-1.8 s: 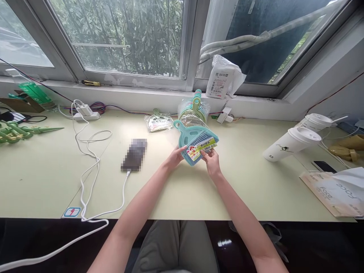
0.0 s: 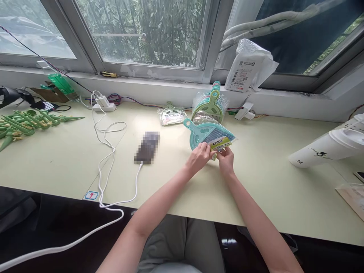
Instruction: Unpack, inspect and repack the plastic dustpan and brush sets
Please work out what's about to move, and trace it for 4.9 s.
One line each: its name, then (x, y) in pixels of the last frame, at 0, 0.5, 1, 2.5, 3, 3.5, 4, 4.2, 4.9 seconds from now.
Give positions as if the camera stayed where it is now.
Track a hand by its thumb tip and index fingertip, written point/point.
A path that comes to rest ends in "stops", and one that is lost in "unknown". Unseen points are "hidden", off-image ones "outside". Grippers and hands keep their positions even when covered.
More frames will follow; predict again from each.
teal dustpan and brush set: (209, 136) (215, 134) (216, 134) (216, 132) (232, 134) (210, 135) (207, 138) (211, 138) (213, 129)
left hand: (213, 152)/(210, 148) (207, 151)/(209, 149) (208, 150)/(211, 144) (214, 150)/(215, 137) (218, 149)/(219, 145) (198, 143)/(196, 139) (196, 145)/(197, 138) (200, 148)/(202, 139) (197, 135)/(198, 134)
right hand: (214, 149)/(216, 144) (217, 146)/(222, 142) (217, 145)/(221, 142) (216, 147)/(217, 143) (231, 145)/(231, 142) (220, 146)/(216, 147) (224, 147)/(223, 147) (225, 145)/(224, 146) (222, 138)/(228, 135)

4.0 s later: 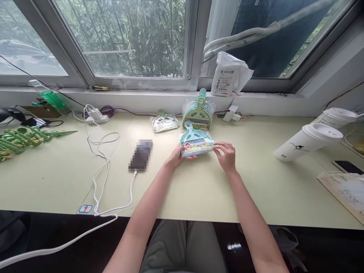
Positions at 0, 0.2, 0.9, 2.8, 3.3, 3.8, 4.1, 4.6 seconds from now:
teal dustpan and brush set: (196, 141) (200, 141) (202, 133) (199, 117) (199, 117) (197, 121) stops
green dustpan and brush set: (165, 122) (165, 122) (165, 122) (165, 122) (165, 122) (165, 123) (168, 134) (172, 159)
clear plastic bag: (165, 122) (165, 122) (165, 122) (165, 122) (165, 122) (165, 123) (168, 134) (172, 159)
colorful paper label card: hidden hidden hidden (165, 128) (165, 128) (168, 129) (172, 143) (177, 167)
left hand: (188, 149)/(188, 142) (191, 151)/(193, 143) (188, 140)/(190, 138) (185, 123)/(181, 115) (185, 122)/(182, 115) (172, 132)/(169, 128) (172, 145)/(172, 140) (151, 165)/(132, 155)
right hand: (214, 149)/(212, 149) (214, 147)/(214, 147) (212, 140)/(217, 137) (205, 124)/(215, 116) unknown

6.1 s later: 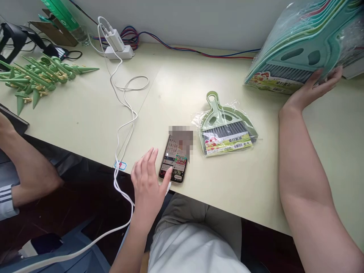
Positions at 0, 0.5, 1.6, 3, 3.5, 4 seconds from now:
left hand: (170, 170)/(158, 150) (177, 165)/(175, 146) (168, 167)/(164, 149) (166, 170)/(159, 156) (167, 170)/(162, 156) (184, 180)/(152, 158)
right hand: (323, 70)/(337, 68) (327, 67)/(328, 74) unknown

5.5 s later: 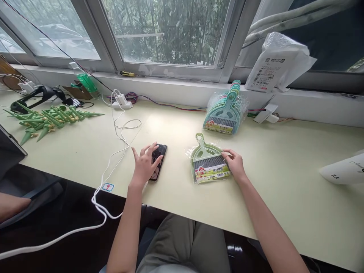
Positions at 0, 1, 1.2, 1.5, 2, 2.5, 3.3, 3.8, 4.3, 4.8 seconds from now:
black smartphone: (156, 161) (156, 160) (156, 160) (156, 160) (156, 160) (156, 160) (156, 160) (155, 160) (155, 160) (163, 130)
left hand: (161, 156)/(158, 143) (153, 172)/(153, 158) (147, 191)/(149, 176) (151, 189)/(152, 175) (156, 186)/(156, 171) (155, 182)/(154, 168) (150, 180)/(150, 168) (155, 174)/(147, 160) (159, 179)/(143, 162) (164, 143)/(154, 131)

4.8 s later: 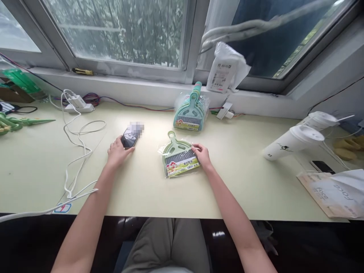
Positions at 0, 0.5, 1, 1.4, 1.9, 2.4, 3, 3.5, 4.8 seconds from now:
green dustpan and brush set: (179, 157) (178, 157) (175, 144) (182, 140) (204, 145) (223, 137) (219, 140) stops
clear plastic bag: (179, 157) (177, 156) (174, 143) (179, 141) (168, 144) (181, 149) stops
colorful paper label card: (183, 166) (181, 165) (175, 153) (185, 150) (212, 148) (226, 145) (223, 147) stops
black smartphone: (131, 135) (130, 136) (130, 136) (130, 136) (130, 136) (131, 136) (132, 150) (133, 174) (133, 174)
left hand: (134, 148)/(121, 137) (154, 141)/(149, 134) (164, 137)/(164, 134) (169, 141)/(170, 135) (155, 136)/(155, 133) (134, 150)/(129, 137) (135, 162)/(121, 150) (118, 211)/(118, 196) (126, 199)/(125, 184)
right hand: (191, 147)/(191, 146) (192, 145)/(190, 144) (179, 153)/(179, 155) (191, 147)/(192, 145) (212, 145)/(214, 142) (225, 146)/(226, 145) (222, 147)/(225, 146) (219, 147)/(224, 145) (220, 147)/(224, 143)

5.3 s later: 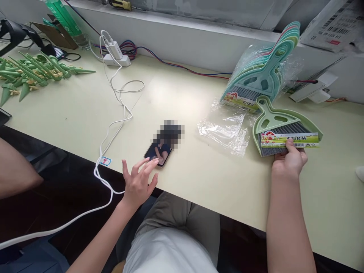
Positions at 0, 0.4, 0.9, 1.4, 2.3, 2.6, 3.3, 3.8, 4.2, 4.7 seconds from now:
green dustpan and brush set: (283, 129) (282, 130) (280, 129) (280, 129) (278, 130) (280, 128) (230, 116) (255, 141) (275, 137) (258, 143)
clear plastic bag: (224, 130) (224, 130) (224, 130) (224, 130) (224, 130) (224, 130) (224, 130) (224, 130) (216, 125) (188, 119)
colorful paper label card: (289, 140) (287, 139) (287, 140) (286, 138) (289, 138) (296, 137) (294, 138) (341, 180) stops
black smartphone: (163, 144) (163, 144) (163, 144) (163, 144) (162, 134) (172, 96) (173, 91) stops
left hand: (155, 173)/(158, 162) (158, 171)/(161, 158) (168, 161)/(164, 145) (166, 156)/(160, 140) (163, 153)/(147, 132) (172, 114)/(160, 96) (210, 113)/(215, 106) (243, 131)/(245, 123) (244, 140)/(242, 123) (209, 120)/(204, 111)
right hand: (286, 141)/(296, 137) (284, 141)/(295, 137) (284, 141)/(295, 136) (283, 139)/(294, 136) (287, 136)/(292, 136) (293, 136)/(292, 136) (284, 133)/(289, 133) (298, 133)/(295, 128) (306, 136)/(286, 132) (285, 137)/(277, 139)

